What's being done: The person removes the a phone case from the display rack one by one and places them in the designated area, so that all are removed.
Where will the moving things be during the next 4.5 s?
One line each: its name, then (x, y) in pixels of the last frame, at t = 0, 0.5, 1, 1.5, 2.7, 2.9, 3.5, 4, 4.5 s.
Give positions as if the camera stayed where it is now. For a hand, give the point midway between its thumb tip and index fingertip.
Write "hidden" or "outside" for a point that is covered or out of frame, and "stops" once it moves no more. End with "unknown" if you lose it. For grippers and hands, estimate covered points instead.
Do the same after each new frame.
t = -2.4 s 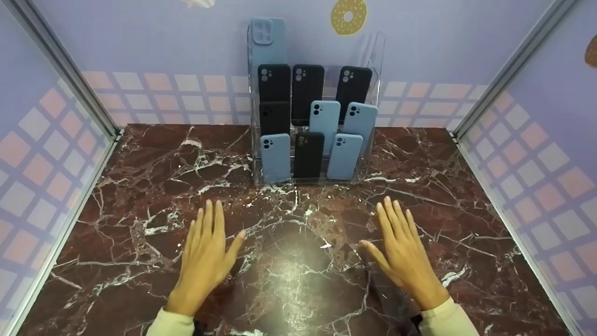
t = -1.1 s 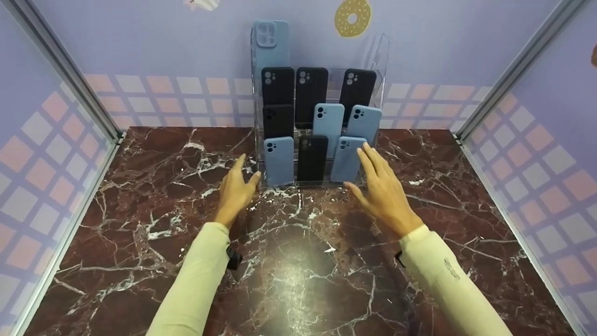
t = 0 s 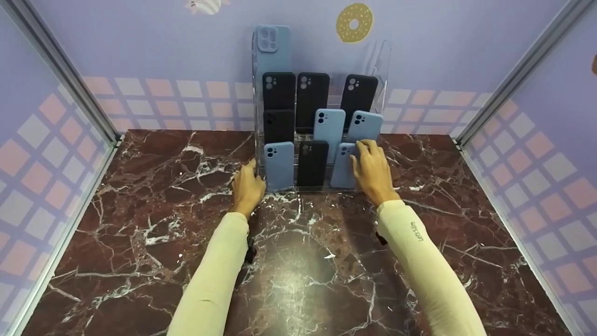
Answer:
blue phone case: (345, 165) (347, 168) (347, 165) (352, 160) (303, 224) (297, 225) (287, 229) stops
right hand: (352, 145) (357, 147) (364, 145) (368, 140) (308, 191) (301, 192) (290, 196) stops

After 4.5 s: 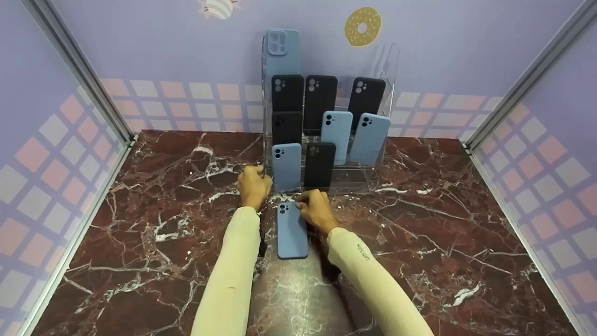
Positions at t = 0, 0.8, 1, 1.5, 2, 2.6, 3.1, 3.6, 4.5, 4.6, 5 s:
black phone case: (319, 165) (319, 165) (319, 165) (319, 165) (319, 166) (320, 169) (325, 156) (336, 182) (330, 220) (330, 221) (326, 227)
right hand: (294, 198) (311, 179) (319, 166) (329, 144) (327, 143) (330, 146) (338, 134) (345, 156) (337, 187) (335, 189) (329, 194)

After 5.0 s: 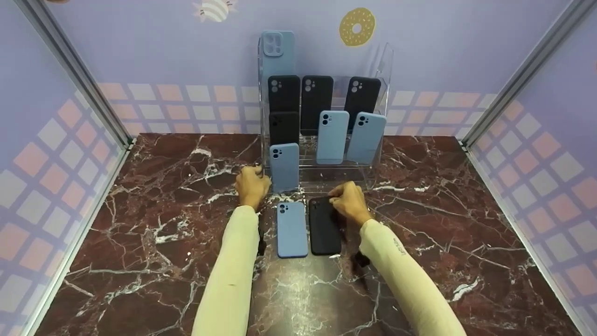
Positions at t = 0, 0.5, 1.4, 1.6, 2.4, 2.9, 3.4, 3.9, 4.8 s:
blue phone case: (285, 167) (285, 167) (285, 167) (285, 167) (285, 167) (285, 170) (286, 173) (291, 166) (356, 194)
right hand: (327, 193) (326, 196) (324, 187) (317, 175) (290, 151) (291, 148) (293, 153) (302, 146) (362, 167)

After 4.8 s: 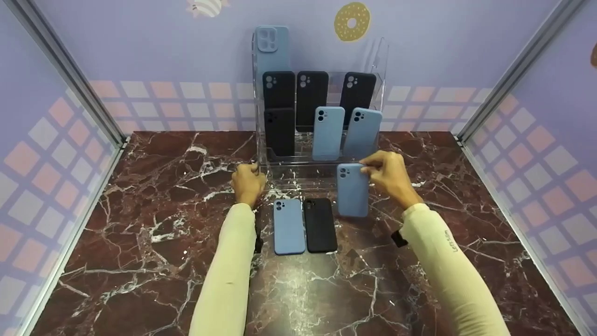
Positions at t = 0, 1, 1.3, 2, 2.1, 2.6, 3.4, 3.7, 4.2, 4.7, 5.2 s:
blue phone case: (353, 190) (354, 220) (352, 222) stops
light blue phone case: (361, 133) (361, 133) (361, 133) (361, 133) (361, 133) (361, 133) (361, 133) (361, 133) (360, 136) (362, 138) (367, 120)
right hand: (358, 163) (355, 189) (352, 191) (350, 193) (350, 193) (355, 185) (378, 126) (373, 117) (374, 116) (378, 120) (389, 107)

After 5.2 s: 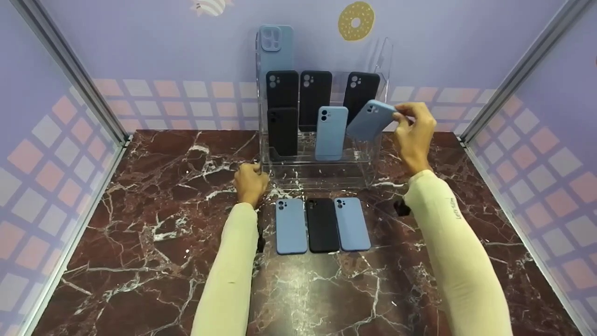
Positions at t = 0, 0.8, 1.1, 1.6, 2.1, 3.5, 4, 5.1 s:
light blue phone case: (370, 120) (389, 170) (394, 194) (391, 214) (384, 220) (380, 223) stops
right hand: (393, 108) (406, 147) (405, 166) (396, 182) (383, 188) (386, 179) (375, 148) (336, 118)

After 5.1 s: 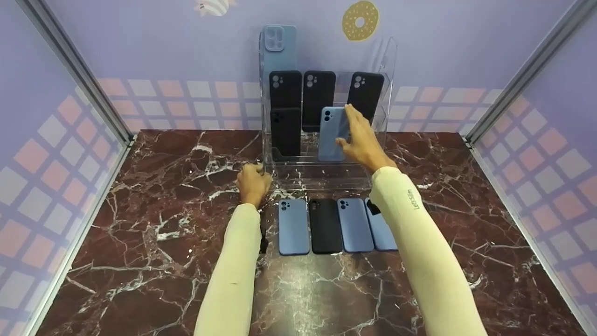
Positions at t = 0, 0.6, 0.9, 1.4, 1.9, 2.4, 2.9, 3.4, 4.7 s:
light blue phone case: (333, 133) (334, 139) (335, 138) (349, 133) (402, 158) (418, 199) (415, 217) (412, 220) (408, 221)
right hand: (339, 118) (346, 116) (350, 117) (368, 111) (417, 132) (426, 171) (417, 186) (412, 190) (365, 146)

